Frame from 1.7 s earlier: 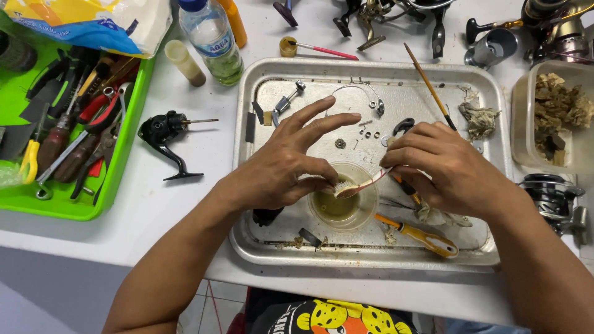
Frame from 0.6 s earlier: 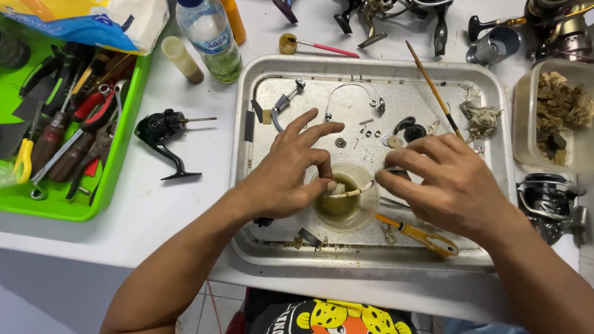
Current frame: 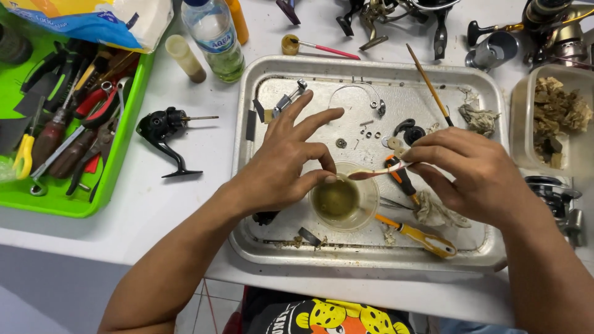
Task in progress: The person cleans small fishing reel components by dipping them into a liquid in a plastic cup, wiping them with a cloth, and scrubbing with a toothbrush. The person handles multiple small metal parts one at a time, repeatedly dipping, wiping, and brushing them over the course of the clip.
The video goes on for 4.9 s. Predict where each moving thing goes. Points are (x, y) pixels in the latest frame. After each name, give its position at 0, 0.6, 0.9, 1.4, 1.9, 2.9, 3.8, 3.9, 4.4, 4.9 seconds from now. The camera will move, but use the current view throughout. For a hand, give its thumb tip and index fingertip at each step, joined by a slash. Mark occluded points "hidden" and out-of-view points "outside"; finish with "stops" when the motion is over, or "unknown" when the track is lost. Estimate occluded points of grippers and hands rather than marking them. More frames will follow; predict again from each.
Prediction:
red and white toothbrush: (397, 168) (390, 177) (405, 177) (384, 173) (401, 166) (398, 159) (394, 179) (396, 180) (392, 183) (397, 180)
small metal pin: (339, 177) (337, 186) (346, 189) (355, 193) (359, 188) (357, 184) (337, 181) stops
left hand: (333, 181)/(328, 177) (334, 189)/(335, 187) (337, 193)/(344, 185) (350, 199)/(352, 191) (354, 194)/(354, 186) (350, 188)/(345, 185) (333, 185)/(331, 187) (332, 184)/(330, 187) (329, 188)/(329, 191) (329, 183)/(331, 184)
right hand: (408, 170)/(406, 159) (400, 181)/(393, 171) (420, 183)/(406, 171) (364, 207)/(359, 195) (363, 194)/(355, 189) (365, 180)/(357, 187) (387, 182)/(394, 162) (389, 184)/(395, 161) (388, 187)/(393, 160) (392, 184)/(397, 167)

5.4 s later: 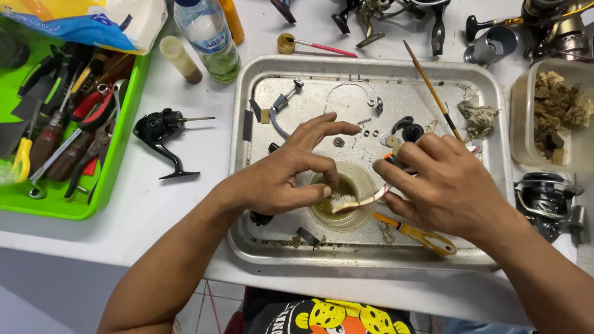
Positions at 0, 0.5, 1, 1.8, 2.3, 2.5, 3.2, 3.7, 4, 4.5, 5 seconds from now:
red and white toothbrush: (384, 189) (383, 188) (389, 194) (460, 172) (433, 175) (403, 180) (404, 175) hidden hidden hidden hidden
crumpled white cloth: hidden hidden hidden (431, 208) (431, 208) (435, 208) (447, 207) (365, 185) (351, 178) (361, 169) (362, 184)
small metal pin: (333, 192) (332, 193) (335, 191) (343, 183) (342, 181) (341, 181) (347, 187) (348, 186) hidden hidden hidden
left hand: (324, 193)/(336, 199) (321, 194)/(341, 198) (327, 191)/(346, 195) (336, 189)/(332, 184) (335, 188)/(330, 182) (334, 187)/(330, 181) (338, 192)/(339, 189) (344, 194)/(350, 185) (339, 189)/(344, 176) (348, 181)/(349, 159) (356, 192)/(356, 178)
right hand: (382, 196)/(382, 165) (383, 193)/(379, 159) (385, 202)/(382, 164) (451, 187)/(464, 184) (423, 182)/(430, 168) (395, 186)/(398, 174) (454, 221)/(451, 211) (373, 183)/(370, 173) (357, 191)/(355, 179) (375, 180)/(372, 162) (361, 190)/(357, 177)

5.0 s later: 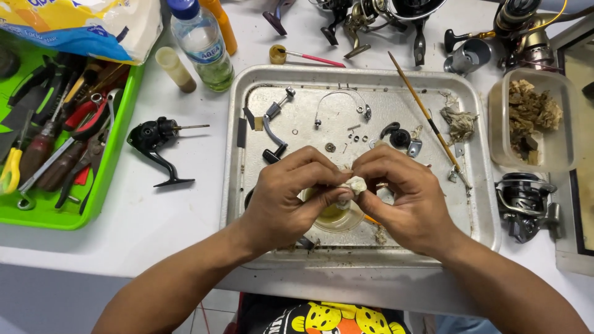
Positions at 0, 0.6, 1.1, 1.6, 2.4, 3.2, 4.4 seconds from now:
crumpled white cloth: (355, 186) (349, 177) (348, 185) (359, 172) (357, 179) (357, 180) (374, 178)
left hand: (350, 194)/(350, 180) (343, 183)/(342, 168) (344, 190)/(339, 185) (342, 192)/(344, 180) (348, 189)/(345, 171) (338, 191)/(342, 182) (327, 181)/(326, 180)
right hand: (354, 193)/(350, 180) (353, 191)/(351, 173) (349, 194)/(352, 183) (367, 180)/(362, 159) (359, 186)/(361, 170) (360, 188)/(366, 172) (388, 174)/(395, 168)

